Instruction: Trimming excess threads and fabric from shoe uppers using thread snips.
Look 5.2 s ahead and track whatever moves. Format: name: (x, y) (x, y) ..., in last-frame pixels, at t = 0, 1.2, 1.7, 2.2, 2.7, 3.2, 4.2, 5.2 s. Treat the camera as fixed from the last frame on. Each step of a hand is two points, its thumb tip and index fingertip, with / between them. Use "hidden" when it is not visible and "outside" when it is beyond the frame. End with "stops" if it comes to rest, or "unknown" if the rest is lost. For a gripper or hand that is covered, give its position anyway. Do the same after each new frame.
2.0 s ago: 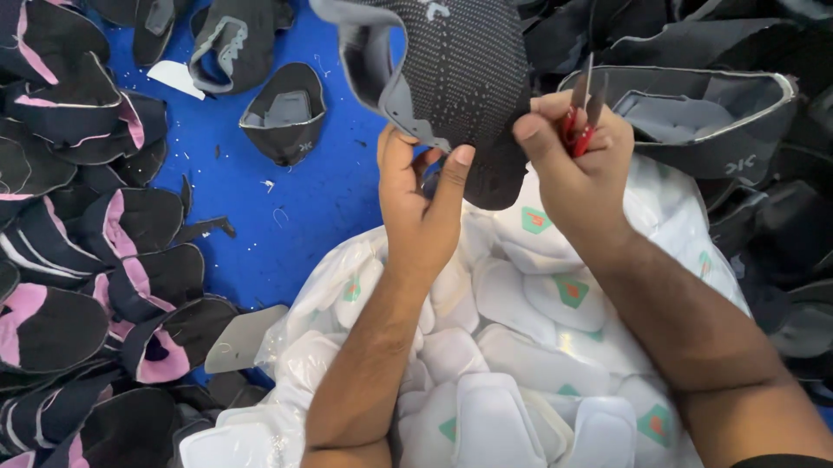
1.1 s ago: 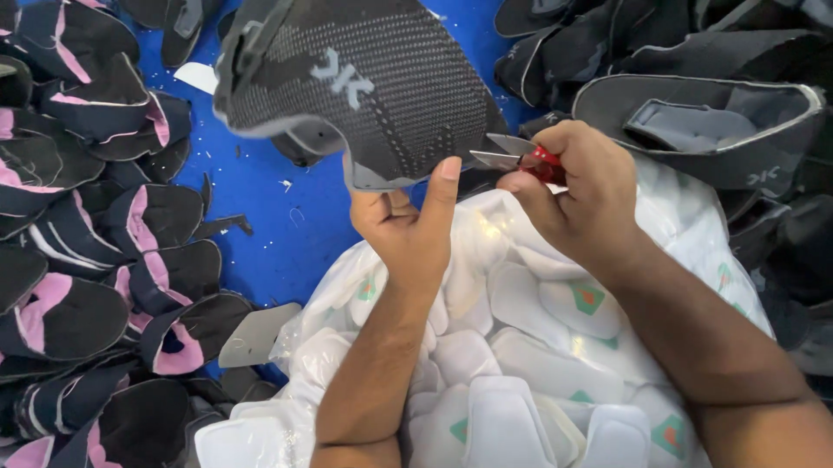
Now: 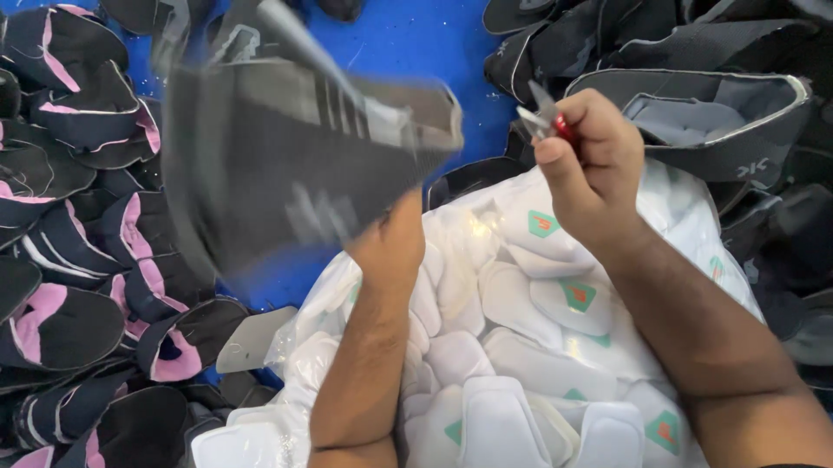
black and gray knit shoe upper: (299, 162) (329, 204) (401, 195) (409, 177) (367, 145) (416, 139) (225, 146) (445, 99)
red-handled thread snips: (552, 120) (523, 189) (509, 211) (545, 159) (655, 63) (643, 91) (658, 101) (619, 99)
left hand: (418, 171)/(377, 138) (386, 220)/(366, 198) (383, 219)/(364, 194) (360, 212)/(341, 187) (442, 177)/(421, 141) (454, 170)/(435, 132) (480, 182)/(467, 127) (417, 172)/(422, 147)
right hand: (542, 145)/(548, 140) (518, 216)/(528, 178) (508, 242)/(522, 207) (506, 182)/(504, 124) (620, 68)/(609, 82) (603, 87)/(571, 108) (648, 116)/(599, 132) (579, 105)/(569, 87)

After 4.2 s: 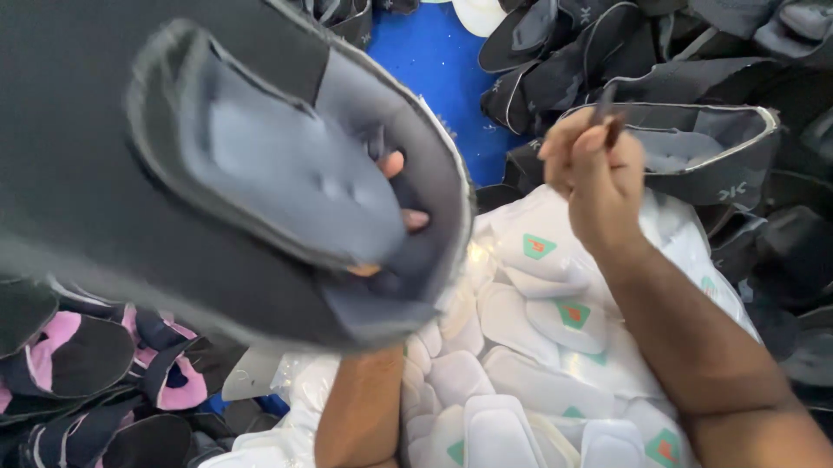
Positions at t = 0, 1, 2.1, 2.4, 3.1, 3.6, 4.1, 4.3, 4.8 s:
black and gray knit shoe upper: (234, 169) (428, 126) (398, 114) (396, 133) (340, 135) (377, 139) (532, 136) (525, 126) (525, 111)
red-handled thread snips: (608, 124) (577, 123) (537, 130) (539, 139) (595, 107) (569, 138) (547, 168) (540, 178) (523, 201)
left hand: (460, 197)/(447, 150) (404, 191)/(410, 169) (346, 186)/(377, 133) (341, 206)/(405, 140) (400, 223)/(378, 178) (415, 219)/(396, 154) (486, 233)/(471, 155) (479, 235)/(471, 154) (489, 232)/(479, 162)
right hand: (598, 136)/(563, 152) (543, 129)/(535, 114) (516, 157)/(506, 162) (501, 158)/(484, 150) (563, 110)/(533, 110) (585, 121)/(548, 122) (498, 202)/(501, 166) (490, 201)/(487, 169) (491, 212)/(494, 181)

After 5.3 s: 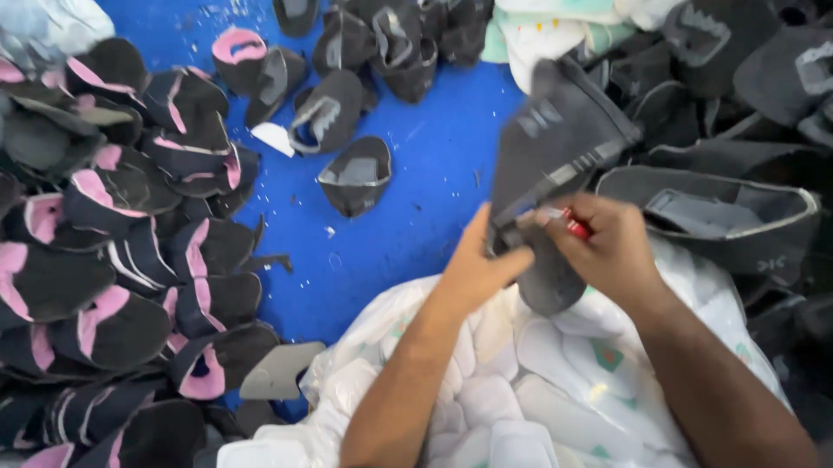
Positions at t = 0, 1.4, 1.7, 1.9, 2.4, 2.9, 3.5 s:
black and gray knit shoe upper: (560, 162) (408, 165) (417, 160) (404, 153) (558, 242) hidden hidden
red-handled thread snips: (566, 221) (569, 203) (624, 200) (721, 158) (757, 154) (819, 148) outside
left hand: (532, 259)/(532, 205) (425, 238)/(412, 161) (438, 237)/(431, 161) (424, 229)/(413, 164) (482, 291)/(509, 264) (416, 177)/(453, 162) (427, 187)/(431, 173)
right hand: (548, 224)/(552, 218) (574, 214)/(554, 213) (582, 200)/(582, 200) (667, 153)/(661, 175) (729, 141)/(700, 140) outside (811, 158)/outside

